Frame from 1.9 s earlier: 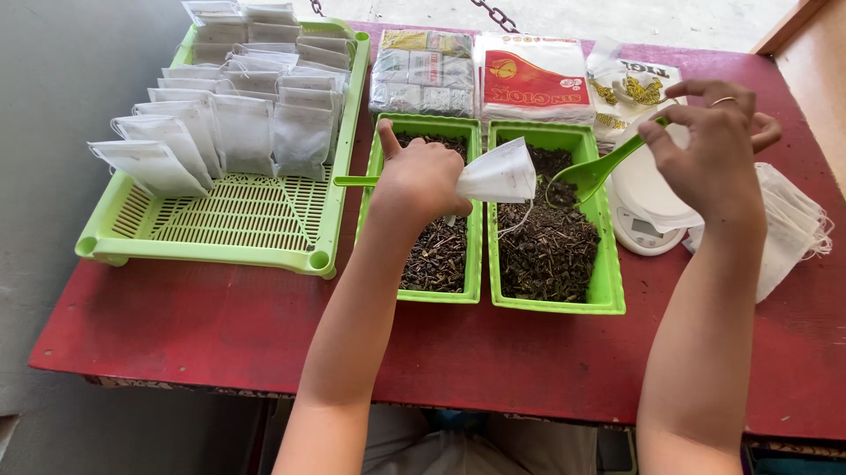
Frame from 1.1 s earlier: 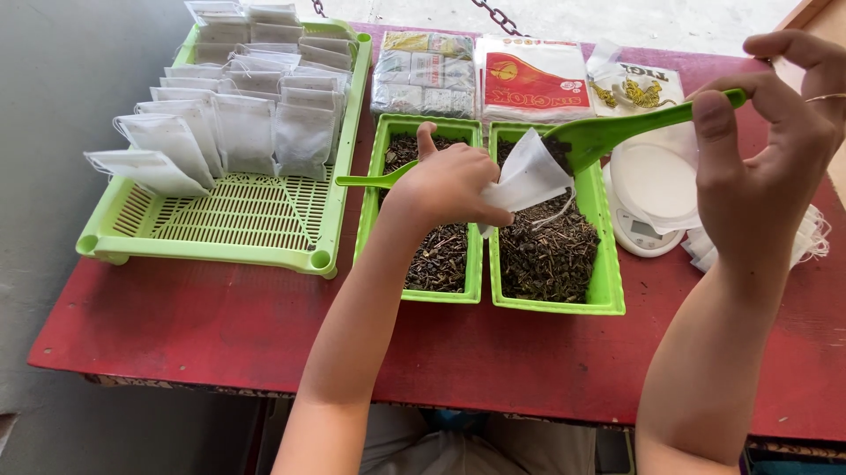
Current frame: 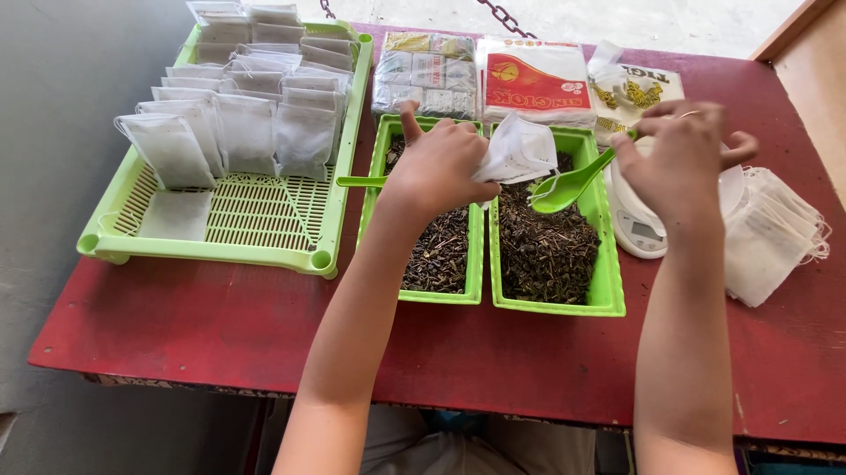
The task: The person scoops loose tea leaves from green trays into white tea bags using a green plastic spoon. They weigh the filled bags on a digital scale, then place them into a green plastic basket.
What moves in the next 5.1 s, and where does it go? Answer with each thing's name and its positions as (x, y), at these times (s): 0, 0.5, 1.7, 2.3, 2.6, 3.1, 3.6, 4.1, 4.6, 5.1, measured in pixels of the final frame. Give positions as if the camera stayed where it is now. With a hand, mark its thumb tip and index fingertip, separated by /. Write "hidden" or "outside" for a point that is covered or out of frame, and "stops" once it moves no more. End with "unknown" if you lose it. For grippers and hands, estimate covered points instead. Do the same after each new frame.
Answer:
green plastic spoon: (579, 179) (558, 201) stops
white drawstring tea bag: (517, 153) (530, 149) (569, 117) (582, 101) (596, 92) (560, 106) (557, 111) (564, 122) (563, 134) (550, 147)
left hand: (504, 195)/(468, 188) (524, 190)/(483, 183) (536, 184)/(526, 179) (526, 155)/(527, 156) (539, 159)/(547, 164) (535, 157)/(523, 141) (531, 175)/(502, 182) (538, 141)/(521, 146) (546, 144)/(533, 152) (542, 129)/(530, 132)
right hand: (609, 136)/(628, 135) (594, 169)/(588, 165) (607, 109)/(608, 98) (565, 144)/(570, 132) (570, 130)/(579, 125) (546, 163)/(548, 143) (541, 175)/(547, 150) (547, 171)/(549, 153) (556, 150)/(560, 145) (566, 139)/(572, 136)

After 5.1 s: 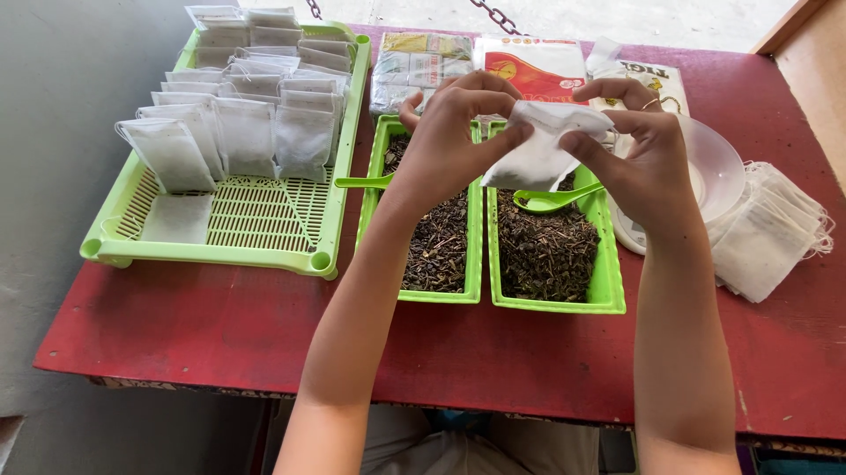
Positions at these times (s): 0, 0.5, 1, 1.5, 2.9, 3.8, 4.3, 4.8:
white drawstring tea bag: (543, 145) (541, 135) (527, 137) (534, 133) (690, 147) (682, 138) stops
left hand: (534, 127)/(523, 130) (525, 125)/(512, 131) (505, 125)/(499, 131) (510, 123)/(505, 121) (664, 115)/(672, 124) (648, 107)/(651, 106) (669, 114)/(653, 90) (670, 117)/(658, 116)
right hand: (559, 136)/(566, 133) (570, 115)/(580, 118) (559, 119)/(563, 124) (569, 115)/(576, 111) (738, 138)/(744, 139) (764, 162)/(761, 149) (735, 143)/(727, 142) (719, 133)/(718, 133)

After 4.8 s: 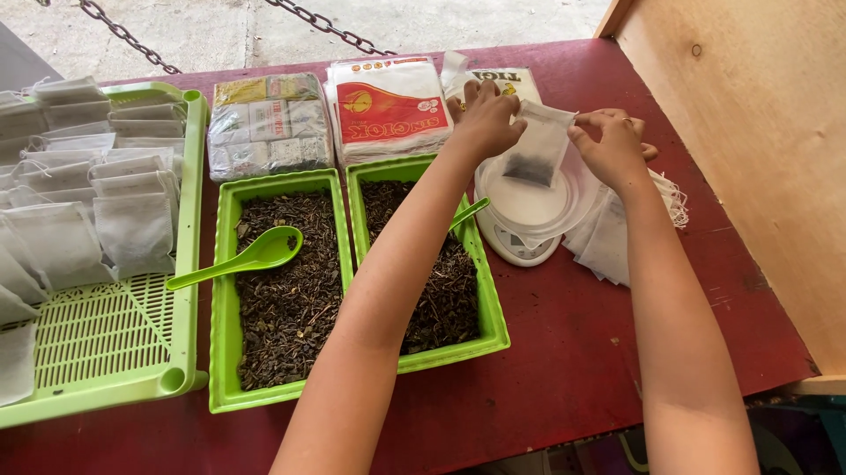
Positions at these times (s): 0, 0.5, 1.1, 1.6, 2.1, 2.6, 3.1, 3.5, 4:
white drawstring tea bag: (538, 144) (552, 129) (363, 128) (34, 233) outside outside outside stops
filled white tea bag: (16, 365) (16, 365) (16, 365) (16, 365) (16, 365) (16, 365) (16, 365) (16, 365) outside
left hand: (524, 121)/(515, 120) (528, 117)/(520, 116) (339, 103)/(336, 107) (42, 201)/(39, 205) outside outside outside outside outside
right hand: (569, 130)/(571, 127) (584, 128)/(592, 121) (414, 101)/(421, 89) (134, 175)/(141, 169) outside/(0, 287) outside (43, 374)/(12, 358) (48, 370)/(37, 358) (38, 353)/(44, 342)

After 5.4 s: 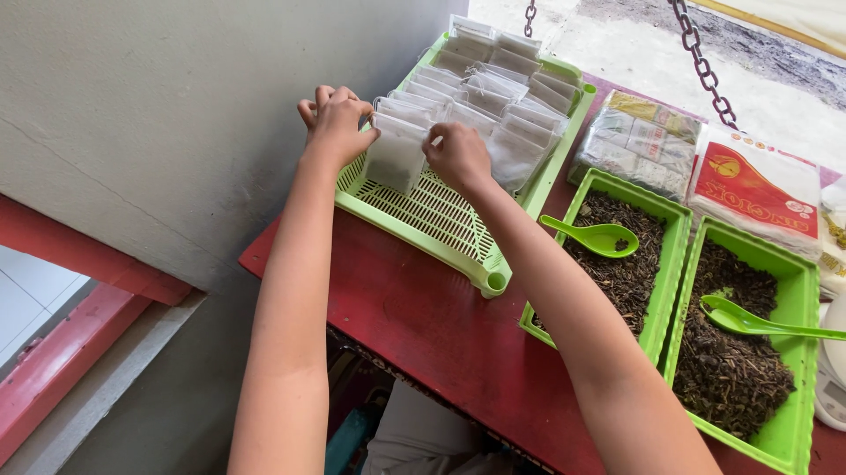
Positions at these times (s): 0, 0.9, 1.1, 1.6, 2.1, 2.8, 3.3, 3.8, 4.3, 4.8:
white drawstring tea bag: hidden hidden hidden outside outside outside outside (753, 257) (770, 268) (771, 267)
left hand: (376, 132)/(374, 124) (728, 164)/(727, 163) outside outside outside outside outside (744, 225)/(741, 217) (750, 256)/(766, 222) (777, 255)/(760, 241)
right hand: (426, 147)/(425, 145) (787, 169)/(782, 170) outside outside outside outside outside (783, 240)/(786, 221) (781, 244)/(797, 247) (779, 242)/(795, 254)

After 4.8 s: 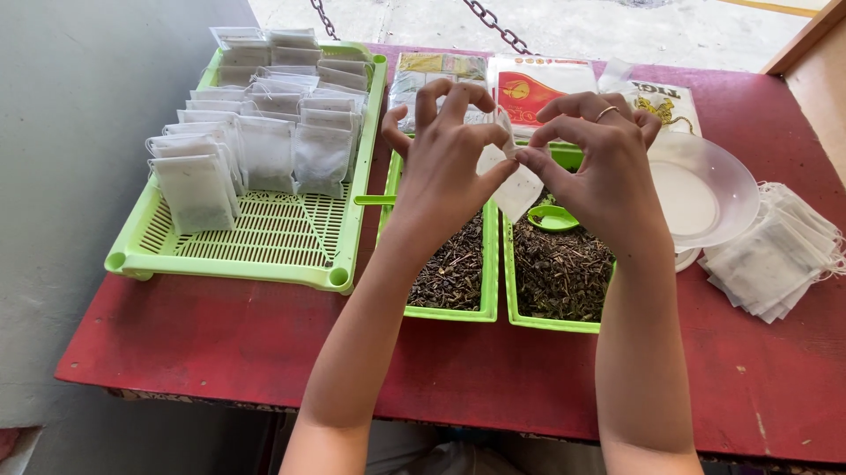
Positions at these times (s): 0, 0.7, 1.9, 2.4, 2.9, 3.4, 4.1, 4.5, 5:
green plastic spoon: (556, 218) (556, 218) (556, 218) (556, 218) (556, 218) (556, 218) (556, 218) (577, 202) (565, 191)
white drawstring tea bag: (512, 178) (514, 184) (524, 173) (524, 174) (543, 152) (533, 148) (501, 144) (504, 150) (511, 156)
left hand: (522, 164)/(506, 157) (510, 163)/(506, 169) (518, 162)/(510, 161) (521, 148)/(498, 149) (536, 209)/(525, 155) (557, 195)/(526, 135) (479, 172)/(473, 133) (479, 185)/(476, 139) (483, 189)/(485, 143)
right hand: (517, 153)/(532, 159) (523, 159)/(524, 147) (539, 162)/(532, 124) (549, 144)/(555, 138) (587, 124)/(596, 116) (565, 129)/(572, 120) (623, 190)/(625, 187) (614, 193)/(617, 183) (577, 173)/(583, 169)

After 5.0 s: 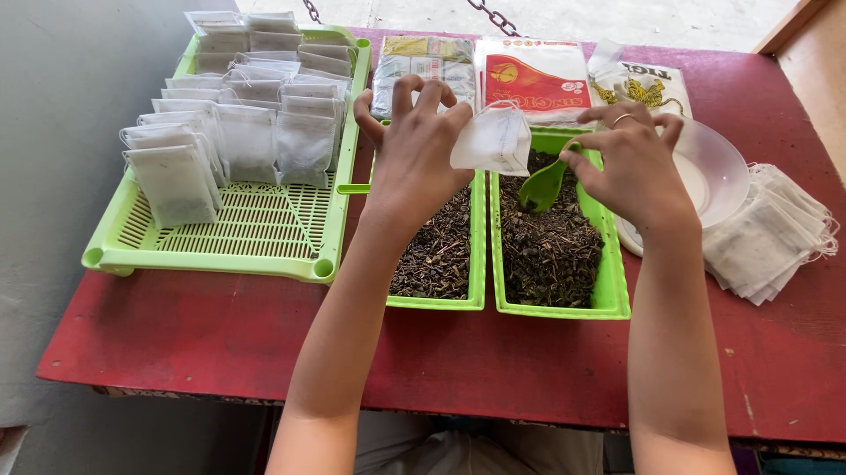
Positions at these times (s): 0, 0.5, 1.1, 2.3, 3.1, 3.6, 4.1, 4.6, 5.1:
green plastic spoon: (551, 177) (564, 185) (569, 193) hidden (562, 160) (572, 185) (611, 153) (581, 147) hidden
white drawstring tea bag: (493, 141) (495, 144) (501, 158) (527, 179) (478, 137) (483, 140) (495, 165) (525, 192) (519, 160)
left hand: (466, 177)/(466, 129) (467, 178)/(469, 134) (472, 187)/(477, 138) (544, 210)/(514, 203) (480, 164)/(460, 145) (479, 171)/(463, 154) (491, 198)/(473, 181) (530, 219)/(499, 208) (528, 181)/(512, 173)
right hand: (563, 158)/(569, 154) (572, 157)/(579, 162) (588, 155)/(602, 188) (654, 114)/(638, 108) (578, 144)/(588, 136) (596, 152)/(600, 156) (679, 107)/(675, 112) (659, 106)/(642, 109) (718, 89)/(688, 78)

